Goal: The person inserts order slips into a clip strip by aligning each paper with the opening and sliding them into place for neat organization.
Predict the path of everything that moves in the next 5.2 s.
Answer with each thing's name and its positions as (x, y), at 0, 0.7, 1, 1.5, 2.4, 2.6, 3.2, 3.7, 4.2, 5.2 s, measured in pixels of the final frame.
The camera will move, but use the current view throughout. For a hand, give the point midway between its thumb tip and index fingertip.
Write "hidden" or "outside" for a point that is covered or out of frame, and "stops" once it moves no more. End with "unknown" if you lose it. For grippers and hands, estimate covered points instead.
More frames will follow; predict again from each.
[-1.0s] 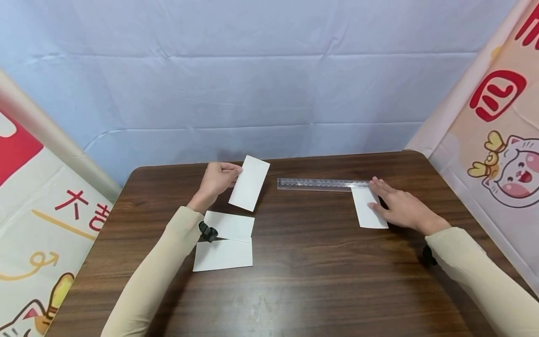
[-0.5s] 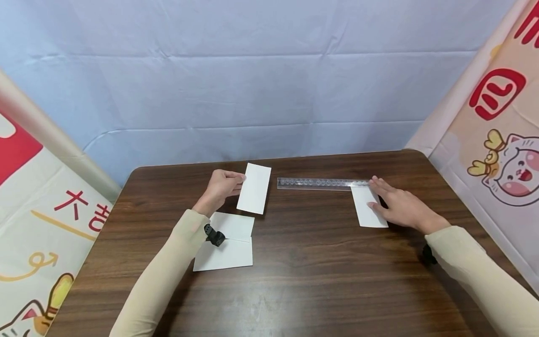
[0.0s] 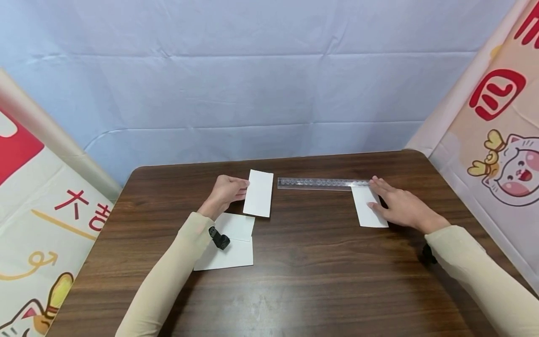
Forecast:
white paper order slip: (259, 194) (262, 198) (263, 198) (264, 200) (267, 199) (268, 199) (272, 199) (274, 200) (277, 199) (282, 200)
left hand: (254, 183) (258, 189) (259, 190) (261, 191) (263, 189) (265, 189) (269, 189) (271, 189) (273, 190) (278, 190)

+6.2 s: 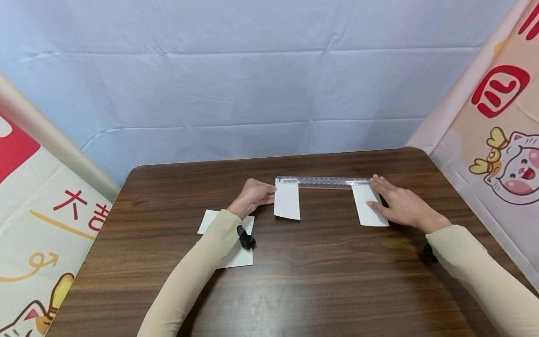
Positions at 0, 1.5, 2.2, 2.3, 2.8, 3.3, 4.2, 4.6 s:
white paper order slip: (287, 198) (296, 198) (299, 198) (300, 198) (303, 200) (305, 199) (309, 200) (313, 199)
left hand: (282, 189) (292, 189) (295, 189) (295, 189) (298, 190) (300, 190) (304, 190) (307, 190)

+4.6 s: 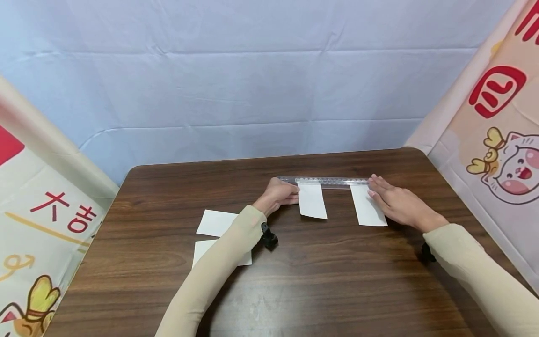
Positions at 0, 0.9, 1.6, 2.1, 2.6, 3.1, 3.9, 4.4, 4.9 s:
white paper order slip: (312, 198) (317, 199) (322, 198) (326, 199) (329, 198) (334, 199) (339, 199) stops
left hand: (306, 190) (311, 189) (316, 190) (319, 190) (322, 190) (327, 190) (332, 190) stops

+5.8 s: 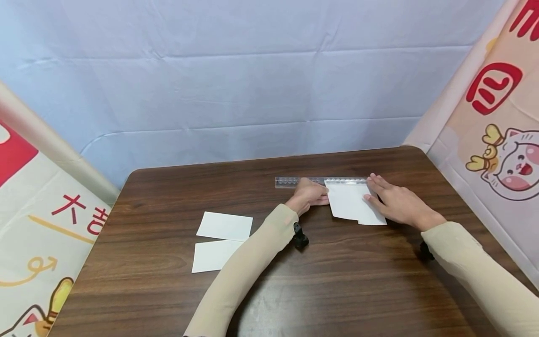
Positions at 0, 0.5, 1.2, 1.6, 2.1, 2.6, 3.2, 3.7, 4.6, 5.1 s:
left hand: (334, 190) (333, 190) (324, 188) (314, 186) (304, 195) (284, 207) (260, 216) (248, 218) stops

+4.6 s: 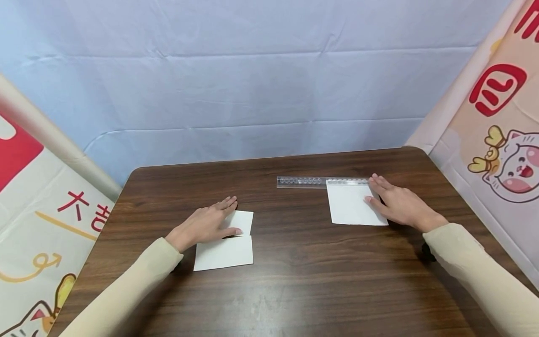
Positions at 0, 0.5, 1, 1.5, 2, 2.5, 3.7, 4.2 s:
white paper order slip: (226, 223) (226, 223) (224, 223) (223, 223) (228, 216) (231, 208) (249, 198) (257, 196)
left hand: (246, 216) (246, 216) (245, 219) (238, 213) (238, 203) (238, 193) (247, 189) (251, 190)

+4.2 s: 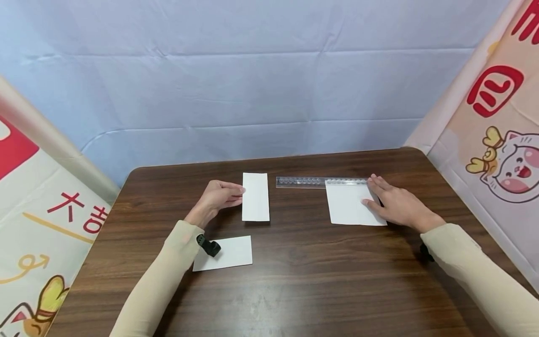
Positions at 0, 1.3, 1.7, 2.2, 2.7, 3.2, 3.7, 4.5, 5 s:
white paper order slip: (256, 197) (263, 197) (264, 196) (264, 197) (265, 197) (266, 196) (267, 197) (272, 197) (277, 197)
left hand: (250, 190) (258, 193) (259, 193) (260, 192) (261, 192) (261, 192) (263, 191) (268, 189) (273, 189)

